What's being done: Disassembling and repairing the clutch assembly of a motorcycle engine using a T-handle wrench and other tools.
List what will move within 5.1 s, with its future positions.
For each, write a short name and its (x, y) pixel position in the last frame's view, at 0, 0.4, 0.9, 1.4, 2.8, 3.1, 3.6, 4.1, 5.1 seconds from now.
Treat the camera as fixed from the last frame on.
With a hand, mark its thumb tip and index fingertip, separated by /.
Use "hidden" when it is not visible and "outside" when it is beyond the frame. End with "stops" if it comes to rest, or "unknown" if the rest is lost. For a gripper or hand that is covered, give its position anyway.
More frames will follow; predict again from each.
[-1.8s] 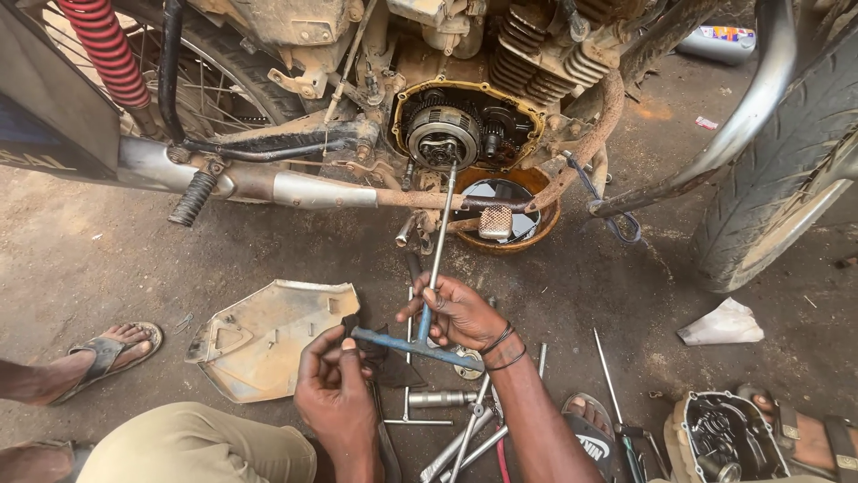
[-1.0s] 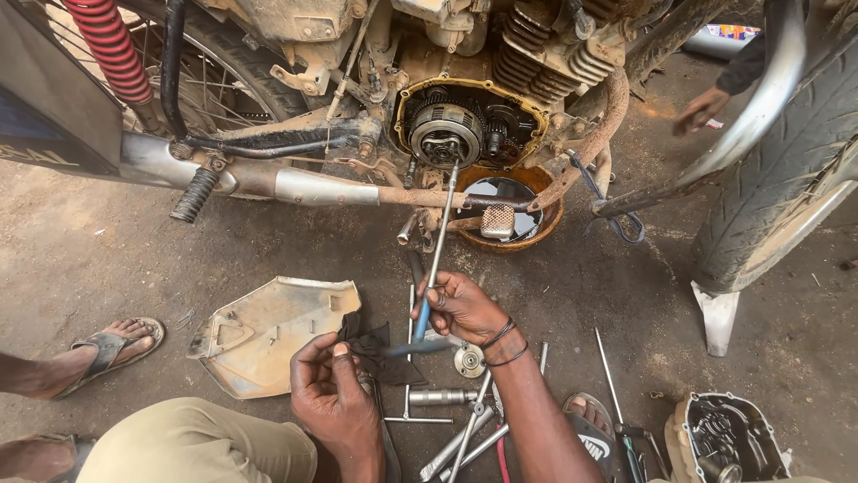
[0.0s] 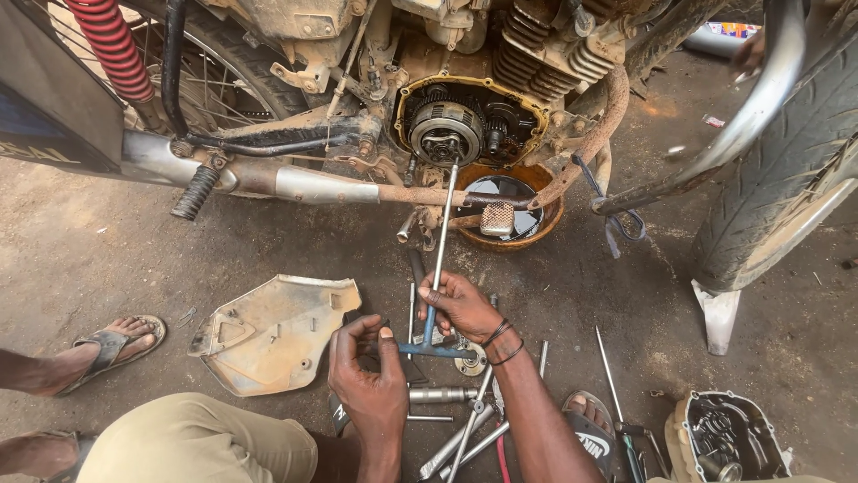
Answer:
blue T-handle socket wrench: (438, 272) (435, 274) (431, 267) (433, 259) (414, 267) stops
left hand: (383, 336)/(377, 322) (392, 331)/(385, 319) (410, 331)/(395, 313) (428, 333)/(417, 302) (341, 322)/(343, 306) (363, 335)/(342, 315) (397, 327)/(410, 334) (358, 336)/(366, 324) (421, 348)/(377, 334)
right hand: (423, 289)/(423, 293) (419, 300)/(418, 302) (425, 272)/(410, 276) (428, 268)/(411, 270) (411, 288)/(395, 291) (407, 287)/(398, 291) (412, 285)/(400, 285) (411, 295)/(400, 291) (408, 292)/(397, 285)

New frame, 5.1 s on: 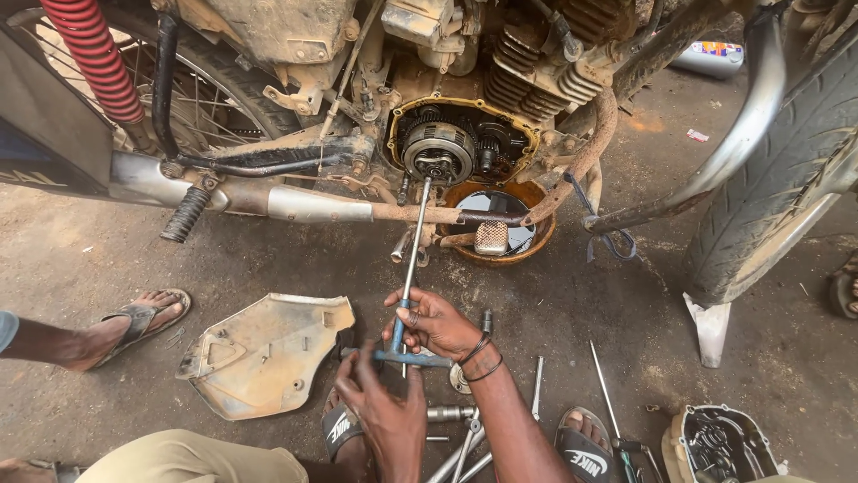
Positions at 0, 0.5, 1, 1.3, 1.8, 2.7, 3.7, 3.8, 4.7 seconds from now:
left hand: (415, 366)/(370, 353) (391, 369)/(349, 365) (388, 373)/(388, 364) (396, 355)/(407, 361) (415, 358)/(380, 351) (398, 355)/(367, 349) (365, 346)/(387, 340) (360, 353)/(381, 346) (358, 368)/(345, 335)

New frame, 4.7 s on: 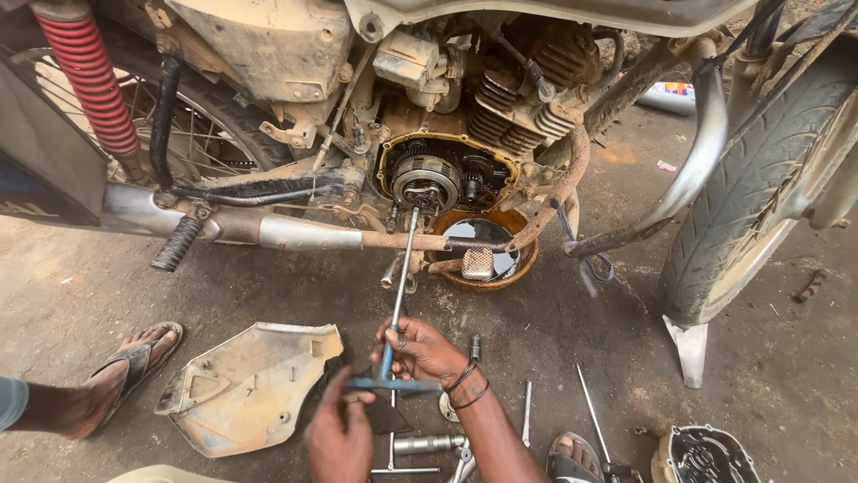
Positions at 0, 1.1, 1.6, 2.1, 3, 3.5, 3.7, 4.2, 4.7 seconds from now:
left hand: (349, 399)/(336, 366) (337, 299)/(334, 272) (350, 307)/(333, 277) (358, 319)/(345, 282) (370, 317)/(348, 286) (360, 323)/(347, 285) (366, 318)/(345, 288) (346, 295)/(329, 276) (357, 302)/(342, 279)
right hand: (391, 332)/(381, 335) (399, 330)/(376, 307) (391, 331)/(373, 309) (388, 329)/(370, 321) (383, 335)/(367, 320) (386, 339)/(367, 318) (390, 330)/(382, 340) (386, 335)/(381, 342) (376, 337)/(374, 336)

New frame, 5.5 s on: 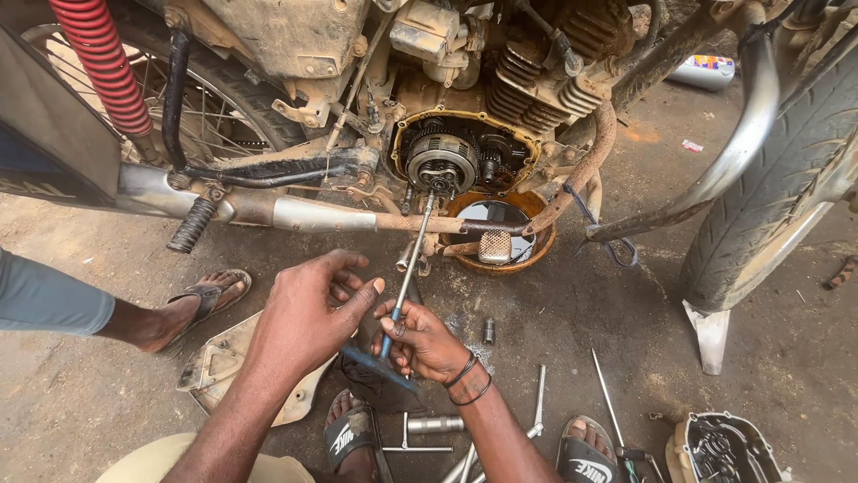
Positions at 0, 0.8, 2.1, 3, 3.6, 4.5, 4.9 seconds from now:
blue T-handle socket wrench: (401, 295) (403, 292) (407, 286) (405, 292) (408, 291) (399, 263) (399, 284)
left hand: (375, 288)/(361, 263) (379, 297)/(368, 265) (375, 299)/(366, 267) (383, 303)/(370, 271) (385, 305)/(374, 268) (321, 284)/(325, 259) (256, 244)/(244, 223)
right hand: (386, 317)/(380, 315) (387, 329)/(385, 327) (395, 321)/(394, 318) (397, 317)/(385, 315) (396, 316)/(387, 316) (389, 304)/(374, 298) (392, 305)/(385, 308)

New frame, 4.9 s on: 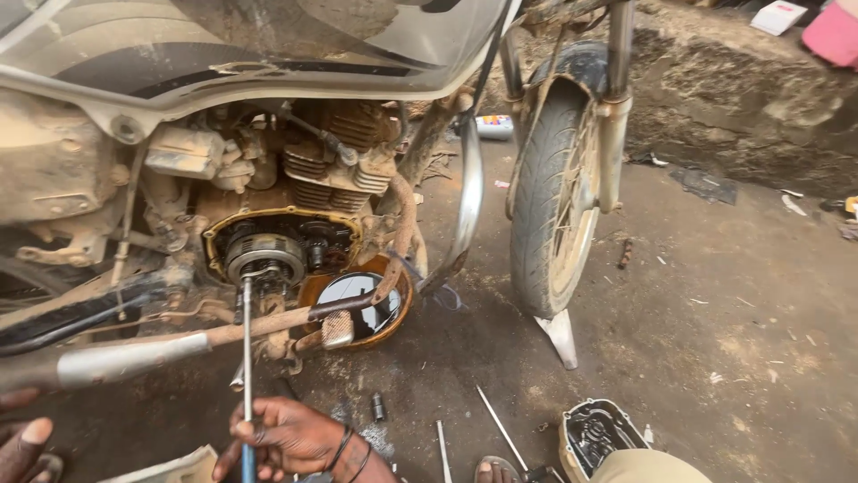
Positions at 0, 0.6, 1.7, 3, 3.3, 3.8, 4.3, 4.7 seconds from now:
blue T-handle socket wrench: (248, 402) (249, 408) (249, 408) (243, 425) (253, 412) (260, 406) (260, 409) (267, 409)
left hand: (53, 423)/(32, 402) (66, 437)/(40, 415) (123, 436)/(92, 407) (147, 442)/(128, 401) (151, 438)/(125, 396) (158, 439)/(134, 397) stops
right hand: (244, 428)/(238, 435) (252, 432)/(225, 419) (254, 433)/(235, 414) (238, 449)/(217, 446) (249, 437)/(224, 439) (260, 419)/(233, 421) (261, 426)/(234, 420) (268, 428)/(246, 426)

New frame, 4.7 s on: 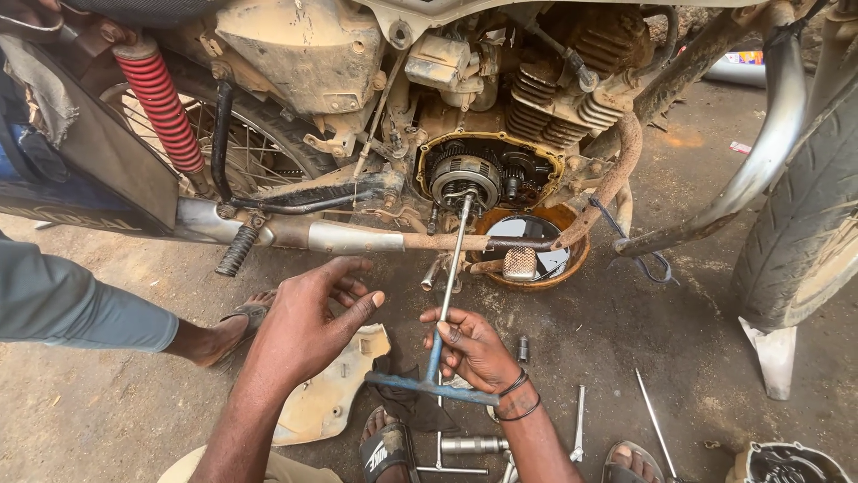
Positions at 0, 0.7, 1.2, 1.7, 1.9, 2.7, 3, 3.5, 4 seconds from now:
left hand: (378, 301)/(365, 264) (390, 304)/(374, 265) (383, 307)/(370, 270) (398, 314)/(387, 272) (404, 320)/(399, 276) (419, 222)/(426, 201) (440, 204)/(451, 199) (441, 202)/(458, 195) (437, 195)/(450, 197)
right hand: (444, 325)/(426, 316) (451, 319)/(438, 317) (451, 323)/(440, 321) (436, 325)/(432, 318) (438, 328)/(427, 306) (432, 331)/(434, 326) (434, 330)/(437, 326) (435, 331)/(442, 327) (429, 338)/(439, 334)

